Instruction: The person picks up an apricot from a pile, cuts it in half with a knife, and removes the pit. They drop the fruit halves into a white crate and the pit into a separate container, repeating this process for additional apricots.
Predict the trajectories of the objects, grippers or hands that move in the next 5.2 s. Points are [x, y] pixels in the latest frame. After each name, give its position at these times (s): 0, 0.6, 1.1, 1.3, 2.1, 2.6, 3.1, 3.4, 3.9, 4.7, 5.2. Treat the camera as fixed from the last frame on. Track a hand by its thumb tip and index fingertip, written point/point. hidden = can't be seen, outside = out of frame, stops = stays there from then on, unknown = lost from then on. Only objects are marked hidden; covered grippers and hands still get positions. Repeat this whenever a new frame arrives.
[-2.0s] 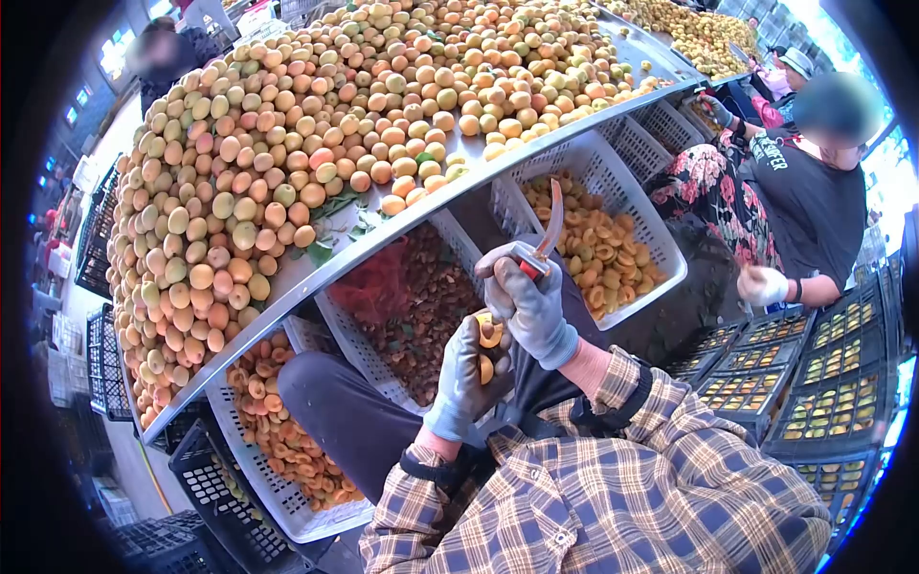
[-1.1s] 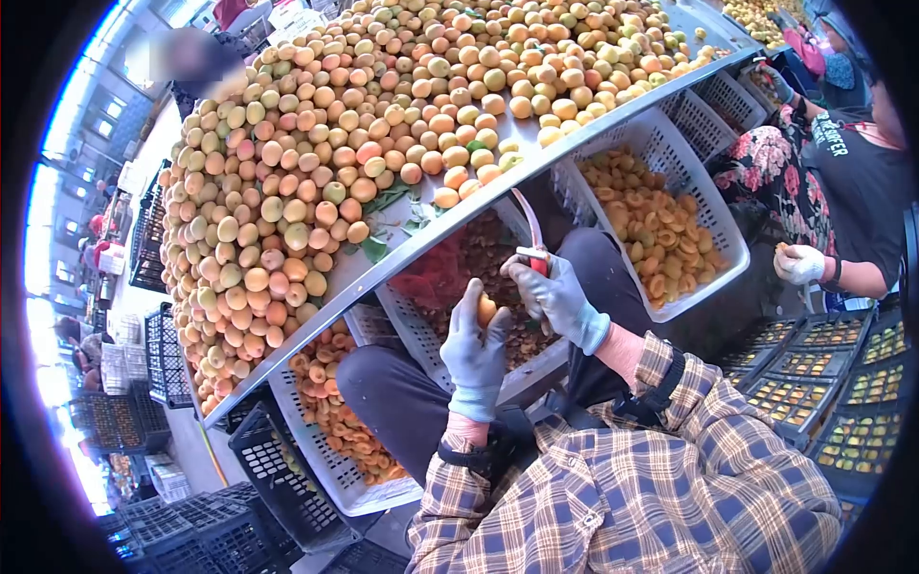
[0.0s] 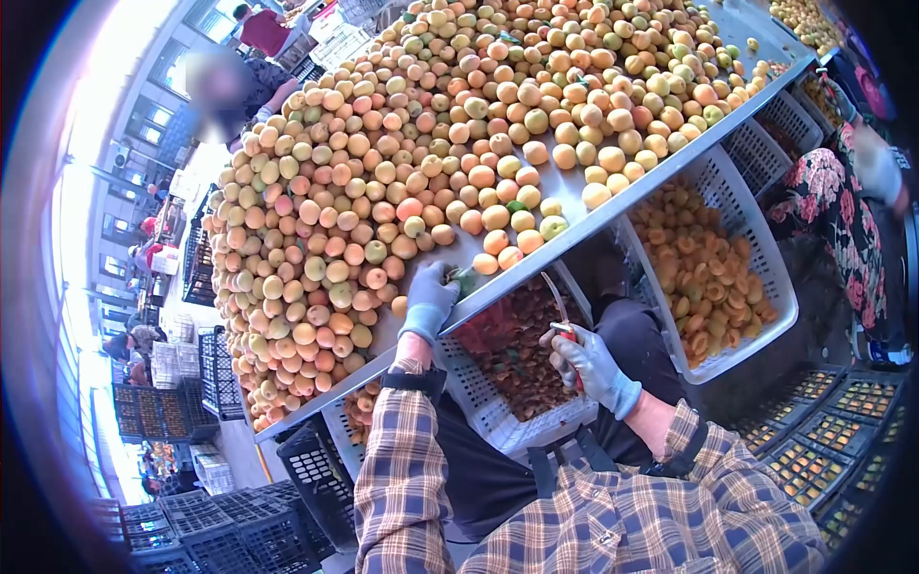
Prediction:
red-handled knife: [564, 327] [571, 324] [586, 318] [607, 311] [590, 316] [570, 336] [559, 391] [547, 399] [548, 396] [538, 373] [541, 369]
bunch of green leaves: [459, 278] [452, 288] [493, 311] [572, 363] hidden hidden hidden hidden hidden hidden hidden
small yellow-green apricot: hidden hidden hidden hidden hidden [452, 259] [515, 370] [513, 373] [517, 372] [515, 365] [525, 365]
green apricot: [553, 227] [553, 227] [553, 227] [553, 227] [486, 265] [503, 249] stops
left hand: [462, 283]/[449, 267] [448, 300]/[437, 280] [497, 318]/[501, 289] [533, 316]/[540, 274] [467, 273]/[474, 242] [461, 271]/[450, 239] [512, 383]/[516, 347] [516, 384]/[514, 354] [518, 379]/[514, 355] [501, 368]/[519, 356] [513, 366]/[532, 352]
right hand: [556, 338]/[547, 343] [562, 339]/[552, 345] [576, 330]/[564, 337] [594, 324]/[577, 326] [579, 329]/[566, 332] [566, 344]/[555, 343] [556, 408]/[563, 405] [542, 414]/[556, 409] [541, 411]/[554, 405] [534, 390]/[542, 387] [540, 388]/[549, 384]

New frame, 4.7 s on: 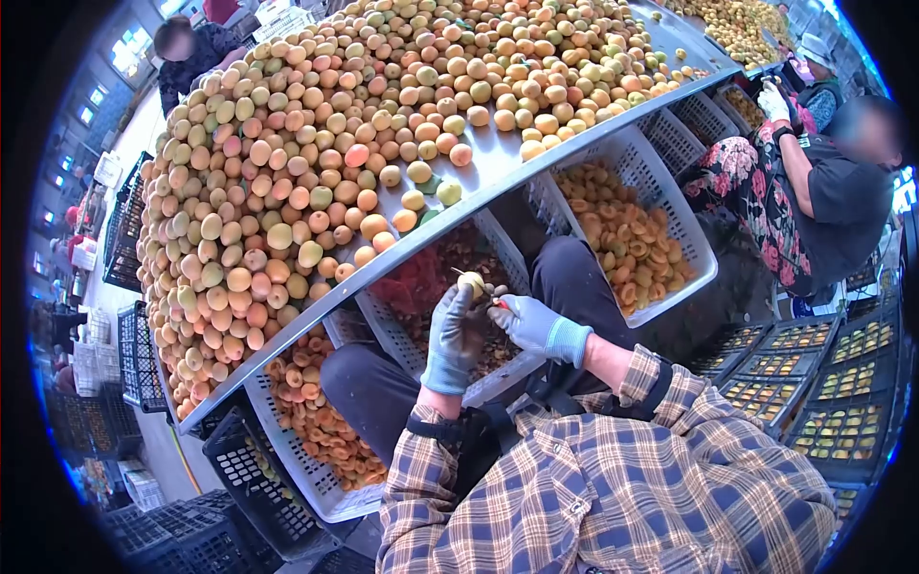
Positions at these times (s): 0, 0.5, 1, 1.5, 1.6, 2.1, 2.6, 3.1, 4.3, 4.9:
red-handled knife: [491, 297] [493, 296] [492, 303] [494, 298] [506, 282] [501, 299] [481, 282] [474, 299] [496, 301] [495, 267]
small yellow-green apricot: [471, 284] [480, 287] [472, 287] [472, 295] [477, 295] [503, 307] [483, 307] [469, 307] [313, 424] hidden
left hand: [459, 285]/[473, 277] [469, 286]/[484, 275] [464, 284]/[481, 277] [449, 288]/[484, 286] [454, 289]/[487, 286] [487, 293]/[517, 304] [461, 291]/[482, 295] [443, 292]/[477, 285] [287, 410]/[311, 390] [432, 199]/[431, 181]
right hand: [490, 312]/[494, 315] [494, 312]/[500, 313] [494, 318]/[502, 315] [492, 318]/[501, 304] [496, 312]/[504, 288] [500, 330]/[501, 293] [467, 305]/[474, 285] [475, 318]/[467, 311] [489, 323]/[487, 312] [491, 290]/[495, 280]

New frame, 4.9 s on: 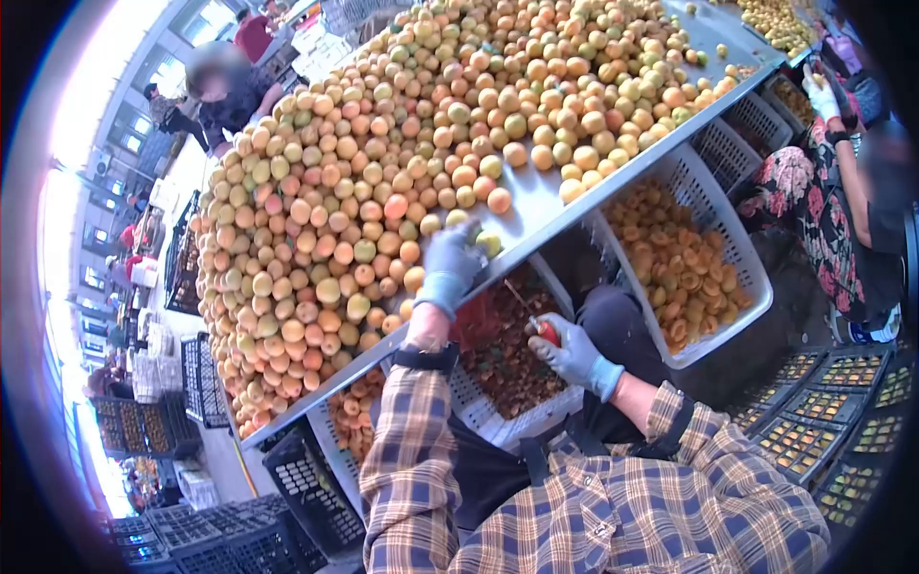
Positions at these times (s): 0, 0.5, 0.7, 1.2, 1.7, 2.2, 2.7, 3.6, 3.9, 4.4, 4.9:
red-handled knife: [534, 319] [538, 328] [533, 371] [549, 362] [562, 322] [560, 318] [551, 357] [556, 355] [556, 354] [546, 355] [540, 381]
green apricot: [488, 244] [476, 324] [498, 360] [299, 486] hidden hidden hidden hidden hidden hidden hidden
orange apricot: [448, 270] [448, 270] [448, 270] [448, 270] [448, 270] [452, 257] [501, 352] [539, 372] [538, 378] [522, 380] [512, 368]
left hand: [474, 249]/[473, 230] [470, 332]/[474, 307] [490, 372]/[498, 345] [298, 479]/[303, 459] [387, 306]/[391, 294] [458, 267]/[450, 245] [483, 355]/[501, 338] [542, 388]/[537, 357] [538, 396]/[536, 357] [529, 396]/[525, 361] [501, 380]/[508, 348]
right hand: [529, 342]/[535, 329] [538, 344]/[533, 351] [538, 386]/[536, 390] [553, 365]/[551, 380] [560, 335]/[551, 335] [561, 327]/[546, 331] [554, 375]/[552, 377] [553, 376]/[547, 373] [555, 386]/[546, 373] [549, 378]/[543, 369] [545, 397]/[548, 399]

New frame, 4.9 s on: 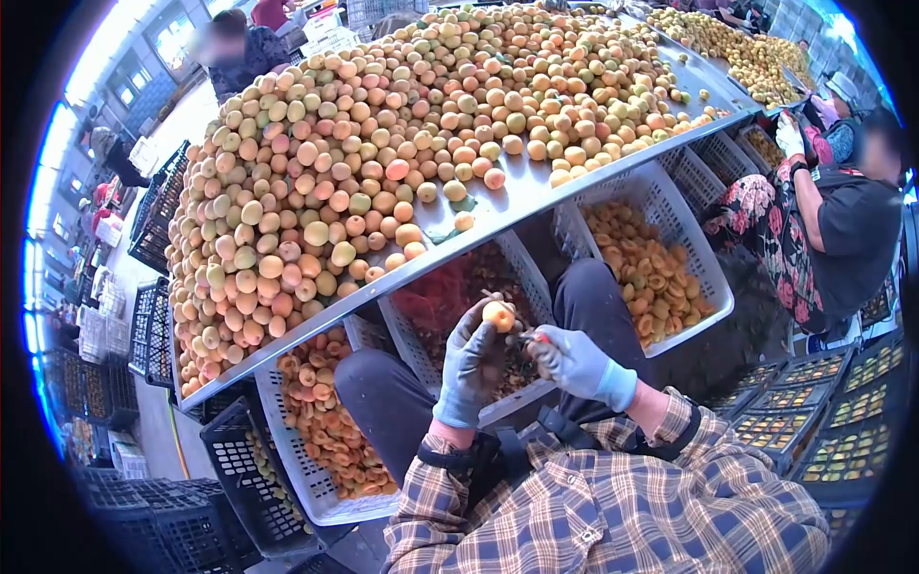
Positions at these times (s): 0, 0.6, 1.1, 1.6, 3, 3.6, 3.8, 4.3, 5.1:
red-handled knife: [527, 330] [518, 323] [500, 335] [516, 340] [516, 342] [514, 322] [514, 332] [486, 320] [428, 293]
orange apricot: [498, 316] [499, 318] [485, 319] [487, 315] [488, 319] [518, 333] [513, 338] [492, 332] hidden
left hand: [488, 323]/[495, 296] [501, 323]/[502, 300] [469, 311]/[483, 297] [477, 312]/[493, 303] [466, 315]/[501, 316] [499, 318]/[528, 315] [508, 327]/[534, 332] [475, 317]/[502, 315] [448, 320]/[469, 309]
right hand: [532, 346]/[533, 353] [520, 344]/[519, 349] [502, 341]/[506, 360] [514, 347]/[508, 347] [512, 351]/[521, 345] [522, 350]/[524, 311] [527, 357]/[523, 319] [491, 335]/[499, 320] [415, 318]/[401, 312]

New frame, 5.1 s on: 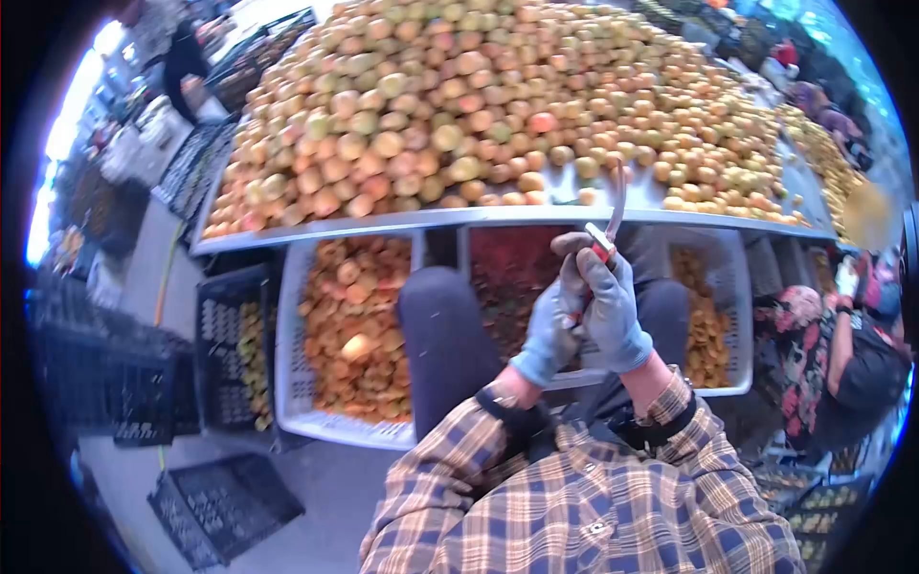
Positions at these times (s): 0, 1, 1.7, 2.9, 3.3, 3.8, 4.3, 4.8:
red-handled knife: [605, 237] [651, 289] [675, 278] [620, 285] [639, 314] [630, 307] [606, 300] [623, 325]
pale yellow apricot: hidden hidden hidden [524, 177] [622, 288] [615, 305] [597, 300] [607, 295]
left hand: [560, 275]/[583, 274] [586, 292]/[599, 310] [578, 280]/[600, 308] [525, 181]/[521, 164] [618, 294]/[618, 265] [622, 322]/[617, 286] [606, 309]/[600, 286] [602, 293]/[610, 276]
right hand: [585, 253]/[562, 242] [625, 275]/[613, 288] [646, 280]/[636, 279] [619, 301]/[608, 294] [645, 329]/[637, 328] [633, 328]/[634, 331] [612, 317]/[620, 315] [623, 336]/[625, 344]

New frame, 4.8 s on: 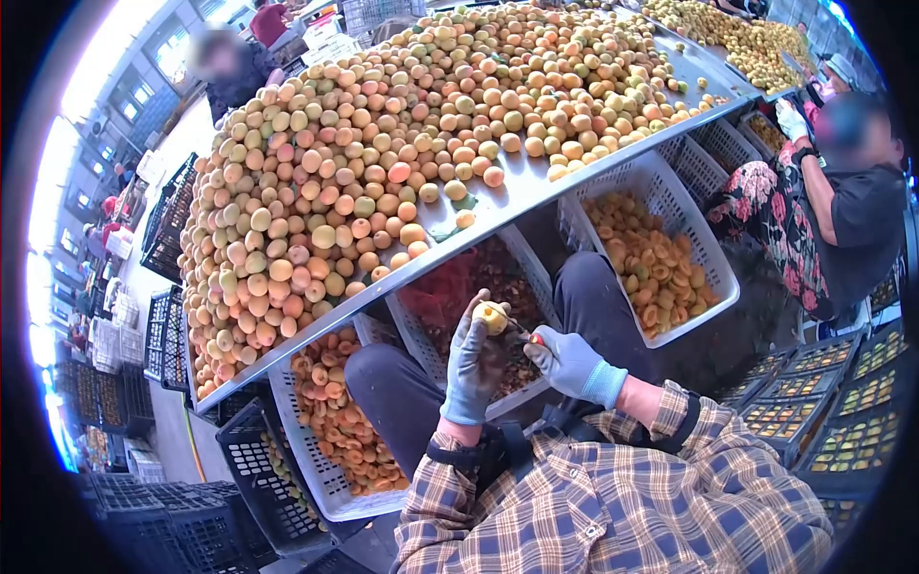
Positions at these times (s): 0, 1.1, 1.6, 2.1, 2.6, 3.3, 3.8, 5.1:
red-handled knife: [526, 333] [513, 337] [499, 331] [504, 335] [506, 333] [501, 322] [509, 327] [521, 308]
left hand: [478, 321]/[489, 296] [475, 321]/[483, 301] [467, 318]/[494, 315] [468, 315]/[494, 309] [485, 317]/[502, 307] [478, 314]/[502, 307] [471, 311]/[490, 307] [495, 326]/[514, 313]
right hand: [527, 345]/[540, 346] [508, 349]/[514, 343] [502, 349]/[509, 351] [506, 350]/[510, 350] [504, 345]/[511, 345] [501, 334]/[507, 340] [508, 342]/[516, 341] [519, 345]/[522, 300]

